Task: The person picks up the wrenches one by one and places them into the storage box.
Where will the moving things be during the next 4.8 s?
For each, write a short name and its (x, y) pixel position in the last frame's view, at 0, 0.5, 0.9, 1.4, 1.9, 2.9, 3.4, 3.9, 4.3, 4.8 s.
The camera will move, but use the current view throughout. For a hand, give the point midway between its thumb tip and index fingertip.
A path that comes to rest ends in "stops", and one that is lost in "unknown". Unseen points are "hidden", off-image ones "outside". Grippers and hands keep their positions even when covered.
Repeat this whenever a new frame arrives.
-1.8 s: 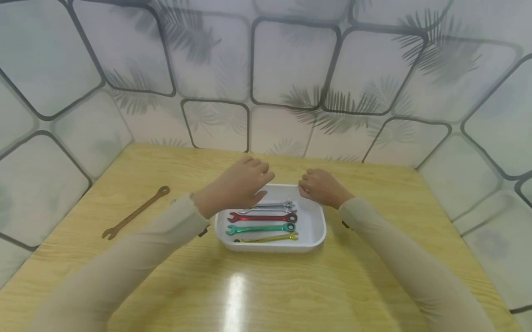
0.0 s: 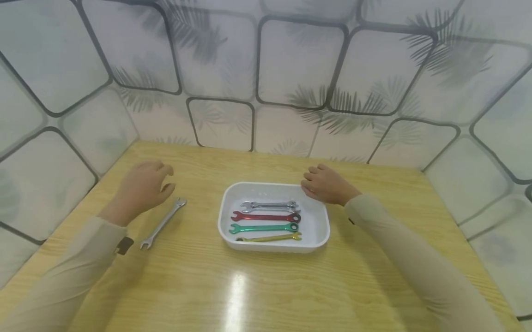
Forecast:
left hand: (173, 180) (162, 187) (155, 189) (152, 197) (151, 204) (145, 211) (141, 213) (139, 216) (139, 215) (141, 211)

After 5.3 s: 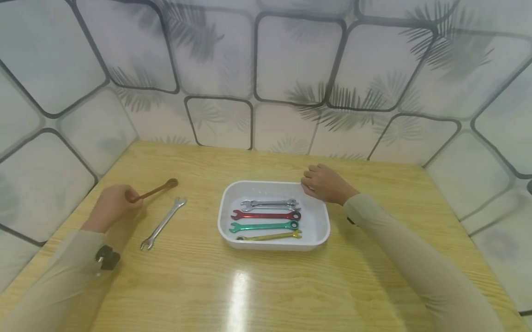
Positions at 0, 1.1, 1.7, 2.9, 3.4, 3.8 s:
copper-red ratchet wrench: (143, 196) (148, 189) (158, 182) (215, 170) (249, 178) hidden
left hand: (140, 202) (144, 194) (149, 189) (201, 179) (233, 184) unknown

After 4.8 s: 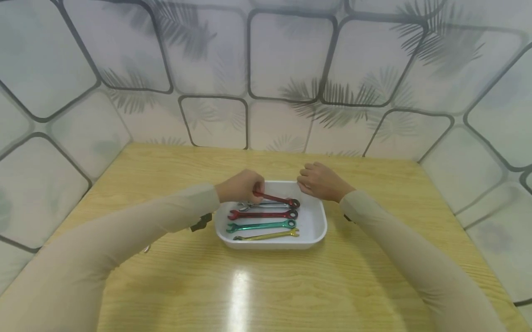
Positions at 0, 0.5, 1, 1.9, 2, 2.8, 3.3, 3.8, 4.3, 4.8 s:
left hand: (260, 198) (261, 198) (260, 202) (259, 207) (259, 207) (264, 203) (263, 196) (242, 186) (209, 175) (185, 181)

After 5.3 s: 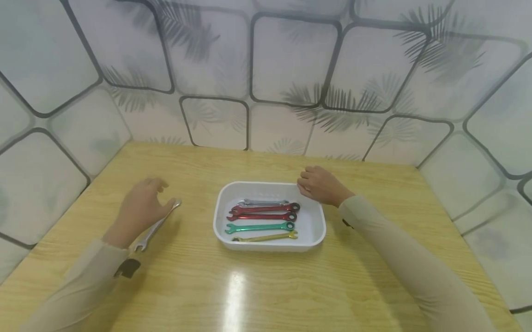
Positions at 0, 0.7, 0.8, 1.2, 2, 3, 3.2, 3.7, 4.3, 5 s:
silver open-end wrench: (159, 225) (159, 225) (159, 225) (157, 224) (157, 219) (156, 218) (156, 219) (157, 218) (156, 214) (155, 211)
left hand: (171, 194) (160, 216) (159, 218) (160, 225) (158, 223) (156, 224) (156, 223) (156, 224) (154, 220) (152, 215)

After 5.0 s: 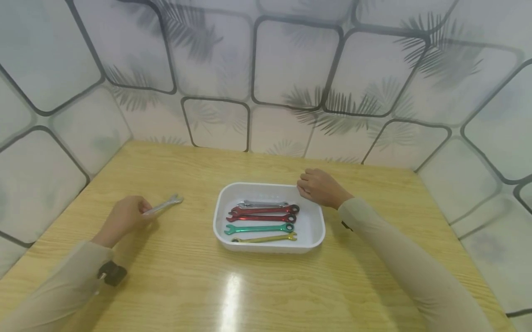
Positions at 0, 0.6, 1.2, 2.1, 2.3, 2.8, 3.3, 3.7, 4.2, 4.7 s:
silver open-end wrench: (155, 210) (159, 199) (185, 183) (243, 187) (253, 191) (264, 201) (272, 211) (271, 213) (271, 213) (269, 218)
left hand: (152, 215) (154, 205) (174, 191) (231, 194) (241, 196) (255, 204) (264, 213) (269, 215) (270, 215) (266, 219)

